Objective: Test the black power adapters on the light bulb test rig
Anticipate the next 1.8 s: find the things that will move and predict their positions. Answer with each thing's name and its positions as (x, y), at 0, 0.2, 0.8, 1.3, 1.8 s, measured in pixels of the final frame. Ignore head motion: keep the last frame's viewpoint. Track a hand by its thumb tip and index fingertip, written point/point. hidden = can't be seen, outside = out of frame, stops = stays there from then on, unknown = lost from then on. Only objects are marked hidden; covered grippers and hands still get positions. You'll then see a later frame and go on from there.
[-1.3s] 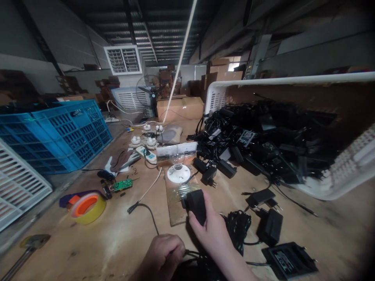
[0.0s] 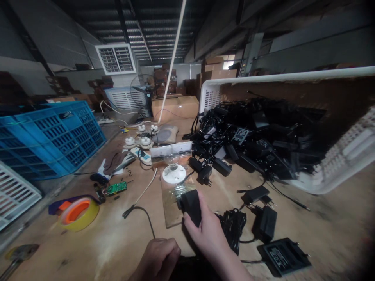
black power adapter with cord: (191, 206) (192, 206) (241, 182) stops
black adapter cord with barrel plug: (289, 198) (289, 198) (269, 183) (258, 151) (188, 227)
left hand: (177, 247)/(170, 265) (177, 247)/(170, 266) (178, 250)/(171, 267) (183, 253)/(181, 264) (168, 233)/(167, 246)
right hand: (190, 214)/(198, 191) (188, 214)/(196, 191) (264, 174)/(271, 183) (257, 144)/(258, 144) (196, 221)/(196, 222)

